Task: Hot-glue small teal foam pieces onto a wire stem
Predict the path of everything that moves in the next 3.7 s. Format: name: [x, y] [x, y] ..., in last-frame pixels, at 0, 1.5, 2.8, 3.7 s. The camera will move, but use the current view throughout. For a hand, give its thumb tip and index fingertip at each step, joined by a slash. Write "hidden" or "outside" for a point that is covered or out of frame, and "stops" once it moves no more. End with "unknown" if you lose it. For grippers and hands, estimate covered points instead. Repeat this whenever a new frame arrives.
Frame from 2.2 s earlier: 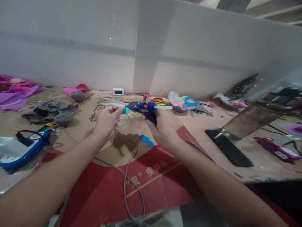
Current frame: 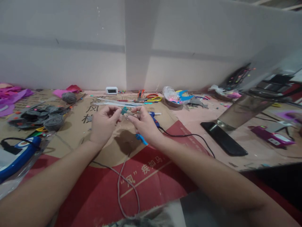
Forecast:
wire stem with teal foam pieces and gray yarn: [124, 111] [129, 117] [129, 121] [129, 122]
left hand: [122, 109]/[121, 110] [130, 114]/[128, 115] [128, 121]/[128, 120] [128, 122]/[129, 122]

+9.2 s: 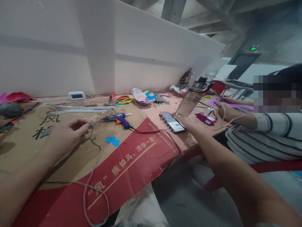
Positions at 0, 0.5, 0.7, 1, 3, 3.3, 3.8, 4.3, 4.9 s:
blue hot glue gun: [119, 119] [119, 119] [119, 119] [119, 119] [119, 119] [118, 121] [119, 107] [109, 113] [107, 115]
wire stem with teal foam pieces and gray yarn: [91, 127] [89, 125] [88, 125] [87, 124] [70, 114] [69, 114] [71, 115] [79, 117] [80, 119]
black smartphone: [172, 122] [171, 122] [171, 123] [171, 123] [165, 127] stops
right hand: [176, 115]/[177, 120] [167, 118]/[173, 121] [166, 122]/[176, 121] [166, 122]/[175, 122] [75, 180]/[98, 185] [115, 121]/[122, 125] [113, 118]/[115, 114] [102, 125]/[99, 118] [102, 126]/[98, 121]

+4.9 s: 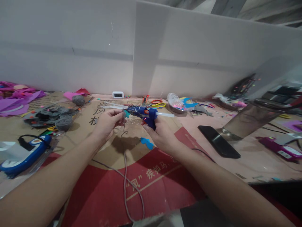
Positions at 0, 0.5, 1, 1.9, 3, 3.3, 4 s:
blue hot glue gun: [146, 113] [146, 114] [146, 114] [148, 113] [154, 114] [155, 120] [162, 122]
right hand: [145, 124]/[141, 118] [145, 124]/[141, 118] [144, 124]/[142, 118] [145, 124]/[142, 119] [153, 122]/[155, 121] [157, 117]/[161, 119] [132, 119]/[134, 117]

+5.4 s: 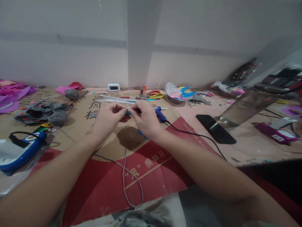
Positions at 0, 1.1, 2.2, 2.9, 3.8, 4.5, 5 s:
blue hot glue gun: [159, 113] [159, 113] [159, 113] [159, 113] [159, 113] [152, 111] [148, 96]
wire stem with teal foam pieces and gray yarn: [128, 112] [128, 111] [129, 114] [129, 116] [120, 107] [120, 107] [118, 107]
left hand: [129, 109]/[127, 112] [128, 109]/[125, 110] [130, 109]/[128, 112] [131, 110]/[128, 114] [121, 104]/[119, 106] [120, 103]/[119, 107] [118, 103]/[117, 107]
right hand: [130, 109]/[132, 113] [129, 110]/[133, 114] [130, 111]/[132, 113] [129, 111]/[132, 114] [127, 116]/[125, 120] [156, 116]/[160, 118] [146, 108]/[148, 103]

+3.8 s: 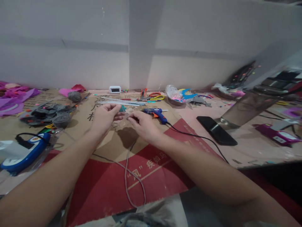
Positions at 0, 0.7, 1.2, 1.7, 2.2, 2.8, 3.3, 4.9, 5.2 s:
blue hot glue gun: [157, 113] [153, 113] [149, 98] [143, 102] [140, 105] [140, 105] [140, 105] [154, 113] [158, 114]
left hand: [123, 106]/[121, 108] [122, 105]/[121, 109] [120, 105]/[119, 109] [119, 106]/[119, 109] [120, 106]/[119, 109] [120, 105]/[120, 109] [120, 105]/[119, 109] [123, 106]/[123, 108] [127, 109]/[128, 108]
right hand: [129, 118]/[127, 122] [157, 118]/[161, 120] [148, 110]/[150, 105] [142, 113]/[141, 107] [140, 115]/[139, 108] [139, 115]/[138, 107] [139, 115]/[137, 107] [154, 109]/[161, 111] [129, 113]/[135, 110]

